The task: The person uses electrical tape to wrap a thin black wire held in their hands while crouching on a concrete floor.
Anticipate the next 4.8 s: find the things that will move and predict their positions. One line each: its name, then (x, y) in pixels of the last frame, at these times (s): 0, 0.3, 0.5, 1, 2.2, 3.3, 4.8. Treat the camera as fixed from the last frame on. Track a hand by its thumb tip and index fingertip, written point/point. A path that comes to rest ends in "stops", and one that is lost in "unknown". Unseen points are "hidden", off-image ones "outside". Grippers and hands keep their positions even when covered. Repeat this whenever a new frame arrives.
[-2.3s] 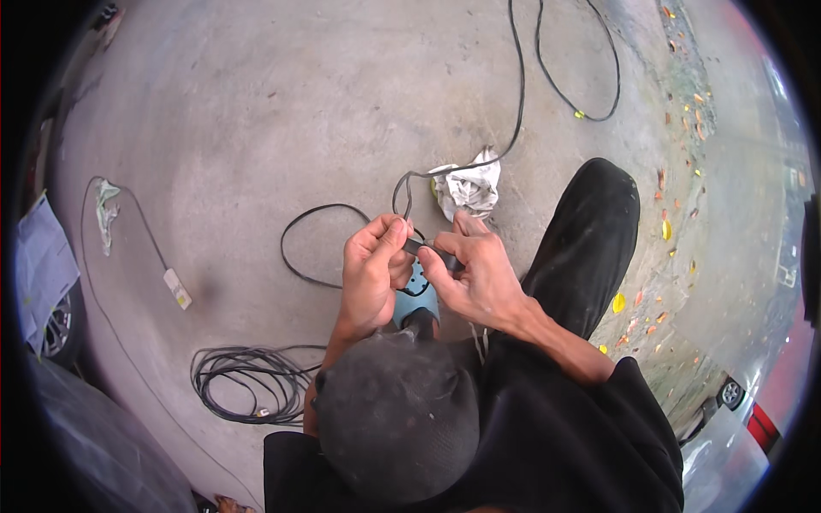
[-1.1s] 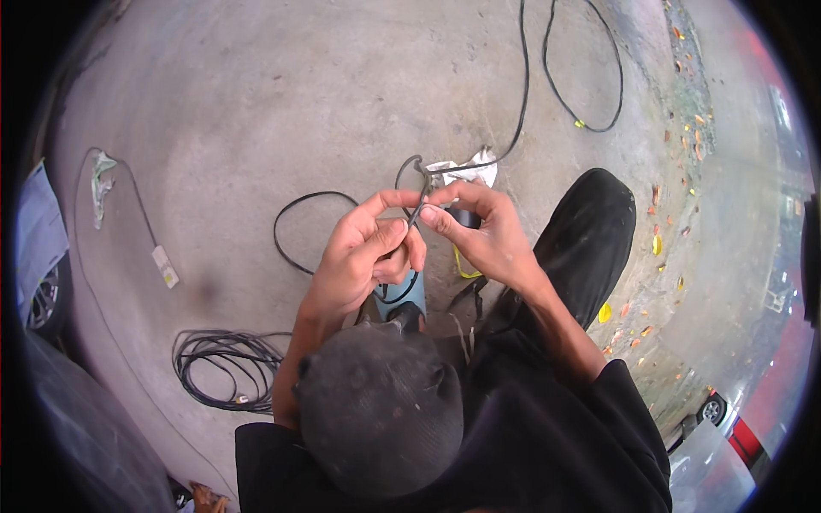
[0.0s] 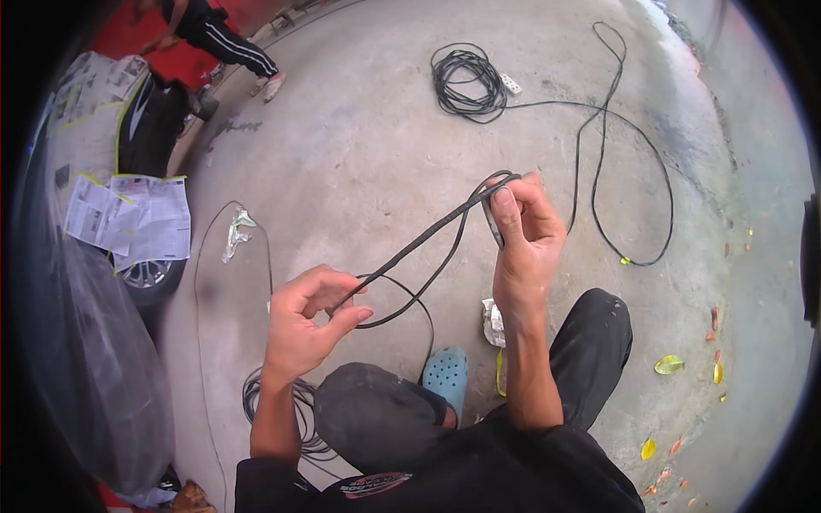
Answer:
thin black wire: (417, 244) (425, 242) (425, 254) (431, 258) (337, 384) (368, 373) (389, 357)
roll of black electrical tape: hidden hidden (479, 251) (442, 246) (352, 415) (351, 353) (425, 362)
left hand: (365, 301)/(355, 286) (378, 295)/(358, 275) (399, 278)/(387, 265) (421, 263)/(420, 255) (328, 389)/(336, 392) (356, 383)/(366, 382) (384, 362)/(392, 364)
right hand: (486, 192)/(485, 187) (479, 211)/(481, 211) (453, 235)/(459, 232) (434, 263)/(436, 255) (345, 406)/(340, 386) (369, 365)/(353, 350) (403, 373)/(421, 367)

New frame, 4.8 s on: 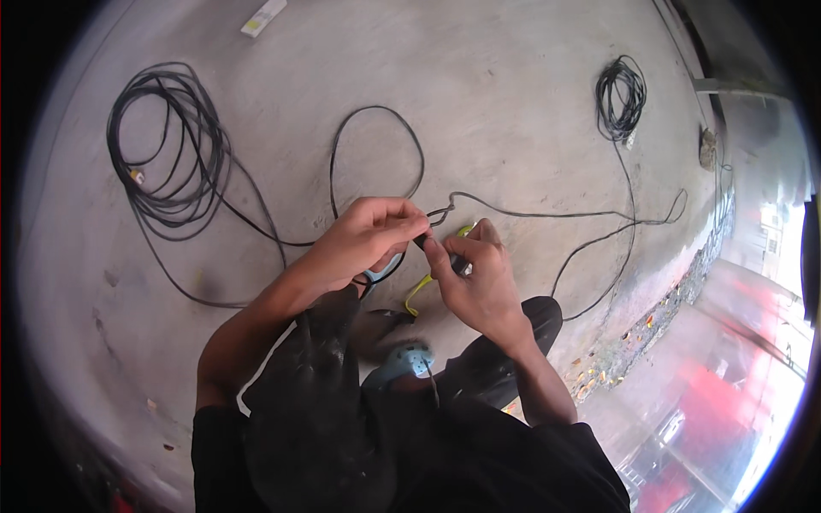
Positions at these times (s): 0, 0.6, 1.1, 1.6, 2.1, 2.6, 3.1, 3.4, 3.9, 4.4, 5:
thin black wire: (427, 221) (405, 224) (417, 240) (402, 229) (398, 217) (407, 249) (402, 238) (399, 232) (406, 232) (419, 244) (423, 237)
roll of black electrical tape: (458, 263) (435, 292) (443, 277) (404, 266) (409, 255) (398, 188) (394, 178) (413, 180) (444, 196) (446, 275) (432, 283)
left hand: (417, 221)/(421, 230) (402, 226)/(401, 238) (403, 248)/(419, 240) (383, 221)/(385, 220) (383, 210)/(375, 214) (389, 245)/(385, 249) (386, 245)/(399, 243) (384, 237)/(404, 213) (395, 239)/(411, 218) (407, 245)/(414, 249) (420, 238)/(417, 251)
right hand: (424, 251)/(438, 256) (411, 273)/(416, 284) (438, 276)/(435, 288) (393, 284)/(383, 281) (408, 280)/(380, 278) (397, 216)/(388, 192) (404, 213)/(406, 185) (436, 229)/(423, 227) (460, 199)/(451, 221) (417, 268)/(427, 272) (413, 271)/(424, 276)

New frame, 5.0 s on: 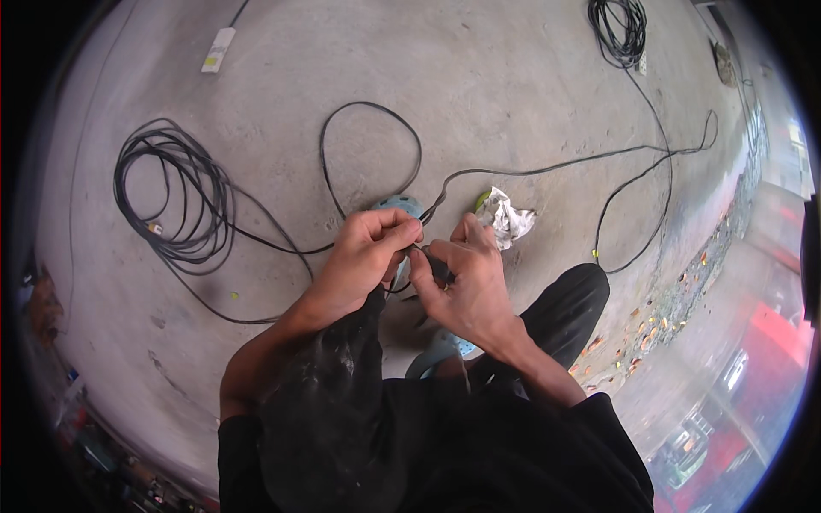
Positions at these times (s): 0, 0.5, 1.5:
thin black wire: (422, 222) (406, 212) (418, 259)
roll of black electrical tape: (440, 269) (439, 276) (412, 237)
left hand: (419, 224)/(420, 238) (395, 213)/(395, 232) (404, 266)/(383, 247)
right hand: (416, 261)/(431, 263) (416, 266)/(423, 278) (411, 256)/(409, 245)

